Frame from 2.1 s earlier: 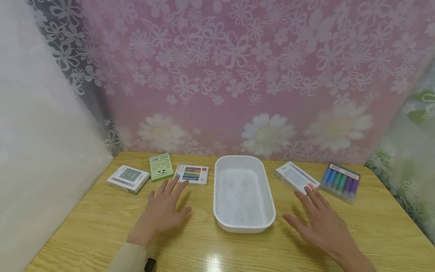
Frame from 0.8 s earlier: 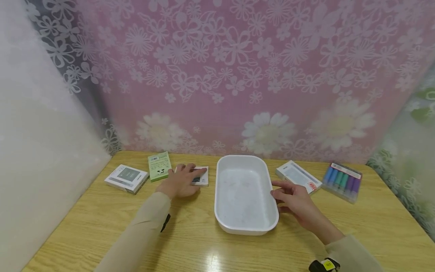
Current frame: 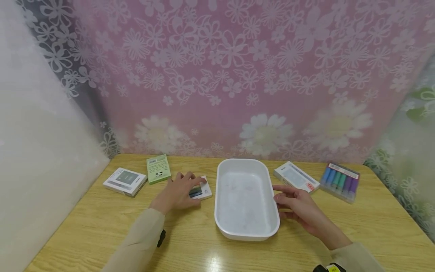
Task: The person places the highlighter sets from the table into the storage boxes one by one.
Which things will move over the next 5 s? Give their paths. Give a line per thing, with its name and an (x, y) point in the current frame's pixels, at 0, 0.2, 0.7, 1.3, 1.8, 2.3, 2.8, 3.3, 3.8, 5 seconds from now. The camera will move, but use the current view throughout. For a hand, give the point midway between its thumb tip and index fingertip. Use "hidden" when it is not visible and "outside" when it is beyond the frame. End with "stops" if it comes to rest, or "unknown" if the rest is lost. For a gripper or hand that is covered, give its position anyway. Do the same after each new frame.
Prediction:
white box of rainbow highlighters: (196, 190) (195, 190) (197, 187) (201, 185) (216, 189) (227, 191) (236, 196) (243, 203) (244, 208) (243, 217)
left hand: (210, 190) (209, 191) (209, 187) (213, 185) (229, 191) (241, 194) (251, 199) (258, 205) (259, 211) (259, 220)

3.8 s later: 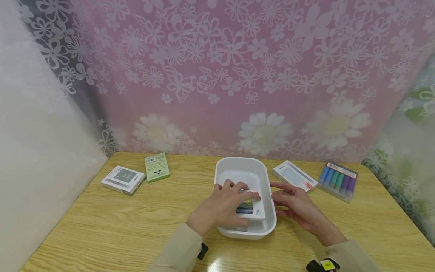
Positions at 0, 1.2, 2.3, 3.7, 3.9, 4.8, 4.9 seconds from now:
white box of rainbow highlighters: (243, 206) (242, 215) stops
left hand: (258, 209) (258, 218) (242, 198) (195, 190) (186, 187) (157, 177) (153, 176)

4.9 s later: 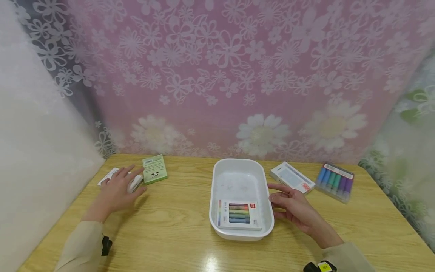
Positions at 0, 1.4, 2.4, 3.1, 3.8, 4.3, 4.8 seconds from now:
white box with gray-green panel: (120, 181) (124, 194) (136, 196) (147, 190) (171, 179) (186, 174) (206, 171)
left hand: (151, 178) (139, 185) (152, 193) (162, 186) (184, 178) (200, 174) (218, 172)

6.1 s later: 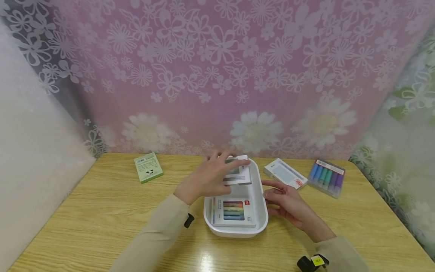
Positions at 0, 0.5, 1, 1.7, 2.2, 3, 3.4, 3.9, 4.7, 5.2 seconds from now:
white box with gray-green panel: (231, 171) (232, 175) (231, 181) stops
left hand: (244, 173) (247, 178) (244, 183) (243, 188) (245, 188) (245, 187) (245, 185) (241, 185) (215, 175) (196, 169)

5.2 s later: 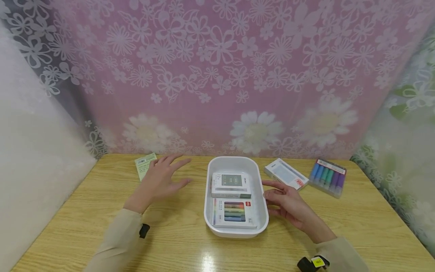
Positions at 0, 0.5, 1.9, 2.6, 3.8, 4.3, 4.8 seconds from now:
light green panda box: (148, 166) (148, 166) (147, 171) (152, 167) (192, 169) (206, 175) (223, 185)
left hand: (196, 169) (177, 167) (157, 173) (162, 168) (197, 177) (210, 184) (227, 194)

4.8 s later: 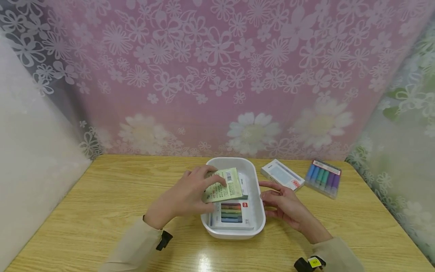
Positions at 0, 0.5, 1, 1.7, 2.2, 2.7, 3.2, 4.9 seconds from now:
light green panda box: (220, 186) (230, 194) (233, 204) (232, 211) stops
left hand: (224, 195) (233, 203) (236, 213) (237, 219) (225, 186) (210, 182) stops
right hand: (263, 188) (262, 187) (262, 186) (263, 188) (262, 187) (262, 187) (275, 180) unknown

